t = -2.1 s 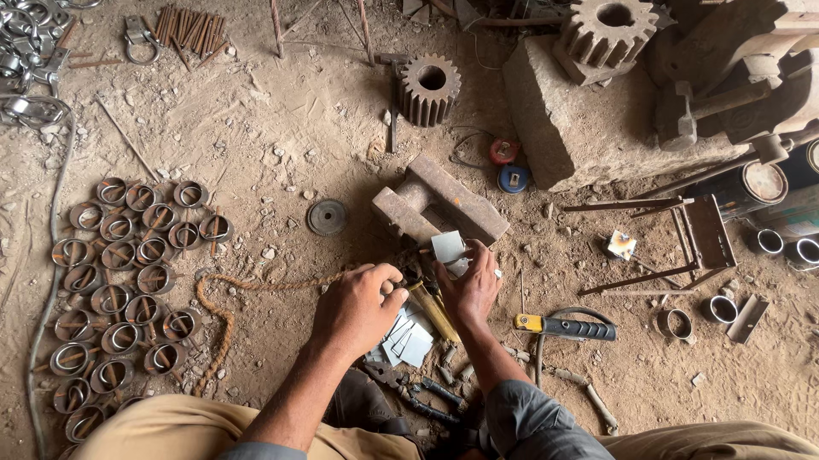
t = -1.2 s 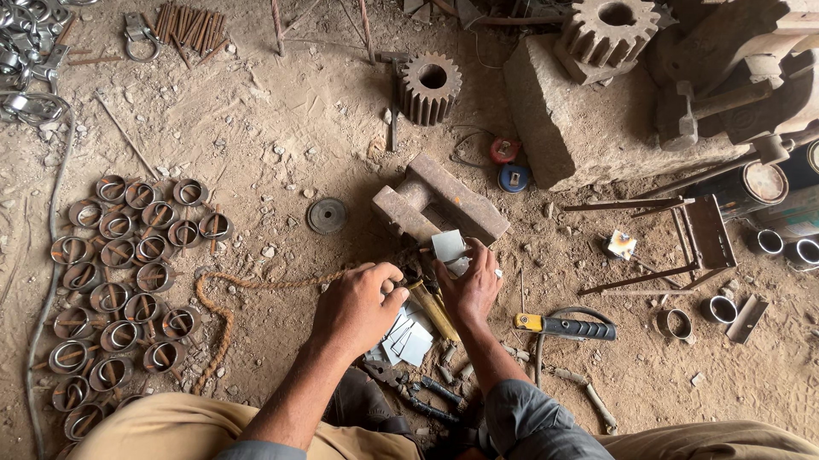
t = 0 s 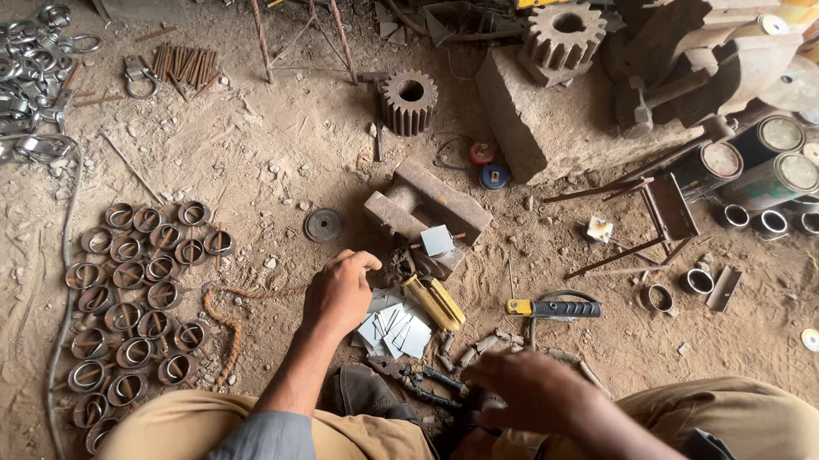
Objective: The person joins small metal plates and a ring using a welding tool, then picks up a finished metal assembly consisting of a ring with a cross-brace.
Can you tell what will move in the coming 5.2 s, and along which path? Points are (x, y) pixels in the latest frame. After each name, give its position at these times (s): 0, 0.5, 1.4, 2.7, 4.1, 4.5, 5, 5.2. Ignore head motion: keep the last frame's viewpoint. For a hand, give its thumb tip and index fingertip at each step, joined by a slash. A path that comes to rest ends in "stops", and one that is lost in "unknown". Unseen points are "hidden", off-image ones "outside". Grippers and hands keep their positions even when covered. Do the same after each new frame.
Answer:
small square metal plate: (438, 240) (438, 240) (423, 248) (421, 248) (430, 246) stops
left hand: (357, 279)/(374, 269) (406, 280)/(394, 246) (420, 271)/(407, 238) (419, 271)/(406, 237) (398, 273)/(389, 255) (393, 314)/(384, 285) (384, 303)/(374, 275) (379, 298)/(370, 274)
right hand: (477, 420)/(463, 378) (456, 433)/(427, 384) (453, 422)/(433, 399) (453, 427)/(433, 396) (461, 435)/(435, 386) (461, 439)/(434, 391) stops

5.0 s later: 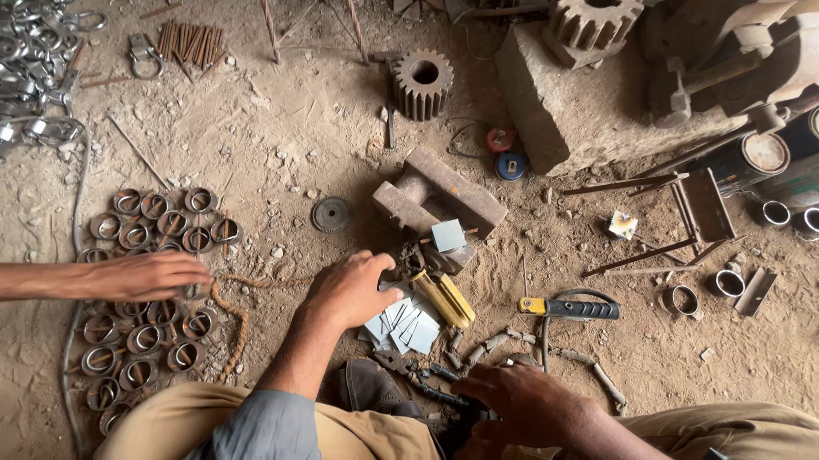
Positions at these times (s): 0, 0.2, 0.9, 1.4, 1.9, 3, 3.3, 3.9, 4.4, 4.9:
dark-handled pliers: (420, 376) (420, 376) (420, 376) (412, 376) (418, 366) (463, 280) (432, 282) (438, 273) stops
yellow and black welding electrode holder: (568, 308) (568, 308) (568, 308) (568, 308) (568, 308) (568, 308) (568, 308) (555, 313) stops
left hand: (399, 294)/(389, 264) (394, 289)/(385, 263) (395, 288)/(387, 263) (384, 284)/(382, 266) (390, 285)/(380, 260) (470, 320)/(459, 302) (442, 310)/(424, 299) (452, 291)/(419, 290) (448, 295)/(412, 294) (447, 293)/(420, 292)
right hand: (473, 434)/(449, 386) (473, 434)/(452, 385) (458, 409)/(466, 395) (425, 403)/(411, 364) (435, 389)/(422, 355) (466, 297)/(464, 275) (470, 293)/(482, 264) (552, 336)/(555, 301) (559, 321)/(548, 312) (547, 325)/(545, 311)

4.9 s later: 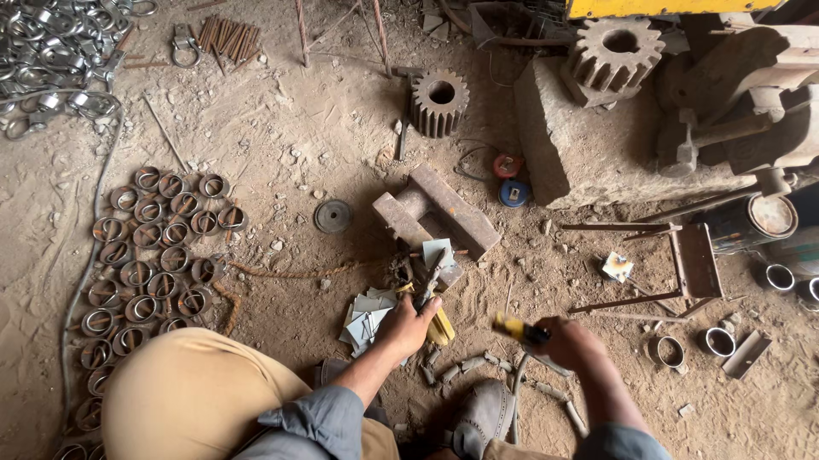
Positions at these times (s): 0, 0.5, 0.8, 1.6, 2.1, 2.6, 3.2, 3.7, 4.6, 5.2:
yellow and black welding electrode holder: (535, 336) (510, 288) (498, 286) (493, 287) (500, 293) (495, 286) (492, 290) (475, 299) (497, 284) (509, 284)
left hand: (435, 302)/(410, 298) (435, 300)/(418, 299) (433, 306)/(411, 301) (428, 308)/(394, 293) (427, 309)/(398, 294) (429, 303)/(403, 299) (428, 304)/(407, 303) stops
right hand: (531, 348)/(532, 334) (480, 303)/(499, 303) (473, 300)/(489, 298) (469, 301)/(485, 300) (479, 305)/(495, 295) (469, 302)/(487, 298) (472, 308)/(490, 295) (468, 324)/(486, 305) (474, 299)/(490, 301) (485, 299)/(498, 302)

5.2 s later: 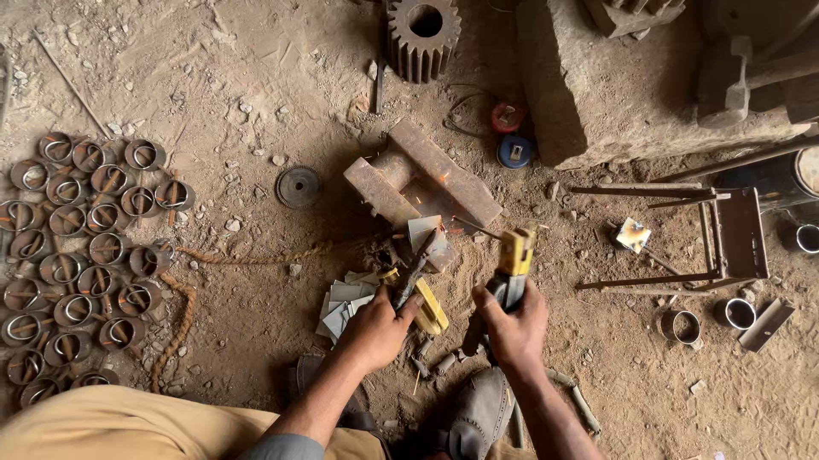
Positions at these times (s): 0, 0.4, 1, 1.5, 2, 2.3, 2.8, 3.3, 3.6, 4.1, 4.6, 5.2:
dark-handled pliers: (412, 272) (414, 276) (413, 275) (414, 273) (418, 275) (421, 281) (428, 285) (425, 281) stops
yellow and black welding electrode holder: (509, 277) (501, 283) (535, 278) (517, 274) (511, 269) (499, 268) (488, 269) (497, 268) (494, 271) stops
left hand: (415, 299)/(393, 289) (417, 301)/(395, 296) (419, 297)/(397, 299) (418, 300)/(398, 295) (419, 307)/(398, 308) (421, 315)/(398, 304) (428, 320)/(406, 314) (431, 309)/(408, 307) (421, 304)/(392, 303) (420, 304)/(385, 292) (418, 299)/(385, 277) (422, 307)/(389, 297)
right hand: (480, 293)/(496, 294) (472, 299)/(488, 297) (500, 295)/(520, 293) (486, 290)/(502, 292) (476, 285)/(498, 283) (462, 285)/(488, 280) (454, 290)/(479, 283) (465, 287)/(489, 284) (461, 291)/(484, 283) (459, 296)/(484, 290) (467, 297)/(488, 278) (460, 295)/(486, 289)

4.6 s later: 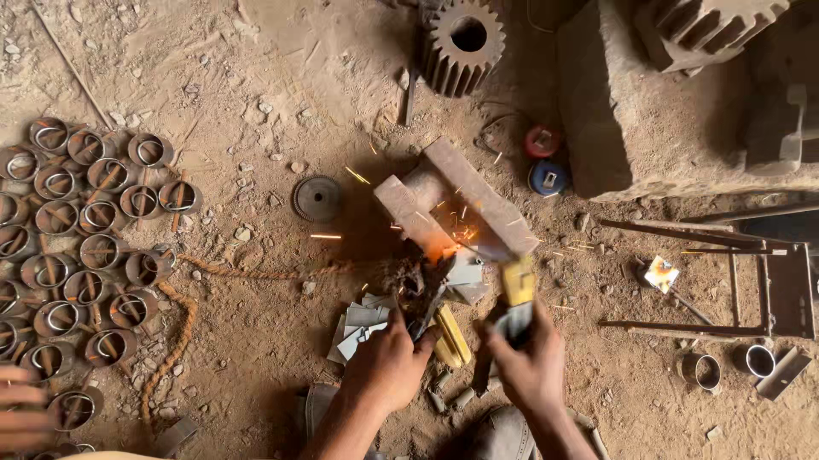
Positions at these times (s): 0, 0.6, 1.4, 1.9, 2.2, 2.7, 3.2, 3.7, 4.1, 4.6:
yellow and black welding electrode holder: (516, 304) (512, 304) (515, 300) (516, 304) (503, 308) (510, 305) (518, 302) (544, 306) (550, 303) (538, 303)
left hand: (432, 322)/(394, 295) (434, 329)/(395, 313) (434, 326)/(399, 317) (436, 328)/(401, 321) (437, 332)/(404, 315) (438, 324)/(406, 299) (434, 331)/(407, 321) (435, 327)/(404, 319) (437, 332)/(402, 328) (438, 334)/(397, 312)
right hand: (484, 323)/(504, 302) (479, 321)/(503, 314) (481, 319)/(501, 310) (482, 325)/(505, 316) (483, 336)/(510, 326) (496, 328)/(511, 309) (484, 319)/(506, 308) (503, 314)/(527, 307) (507, 318)/(529, 311) (496, 320)/(520, 314)

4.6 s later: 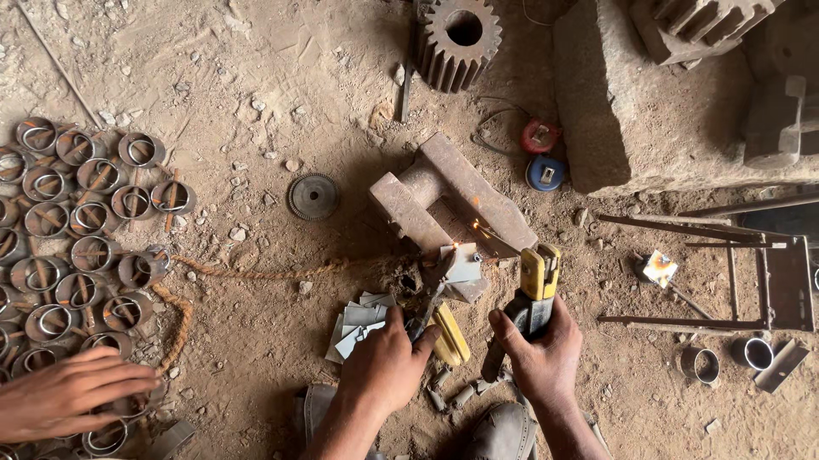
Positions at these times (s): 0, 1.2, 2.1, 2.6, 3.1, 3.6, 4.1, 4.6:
yellow and black welding electrode holder: (535, 298) (512, 303) (555, 320) (515, 344) (508, 339) (538, 337) (512, 339) (513, 340)
right hand: (493, 315)/(517, 309) (485, 318)/(503, 304) (508, 335)/(533, 326) (483, 359)/(503, 345) (482, 357)/(498, 340) (505, 346)/(523, 329) (485, 360)/(498, 337) (482, 355)/(502, 332)

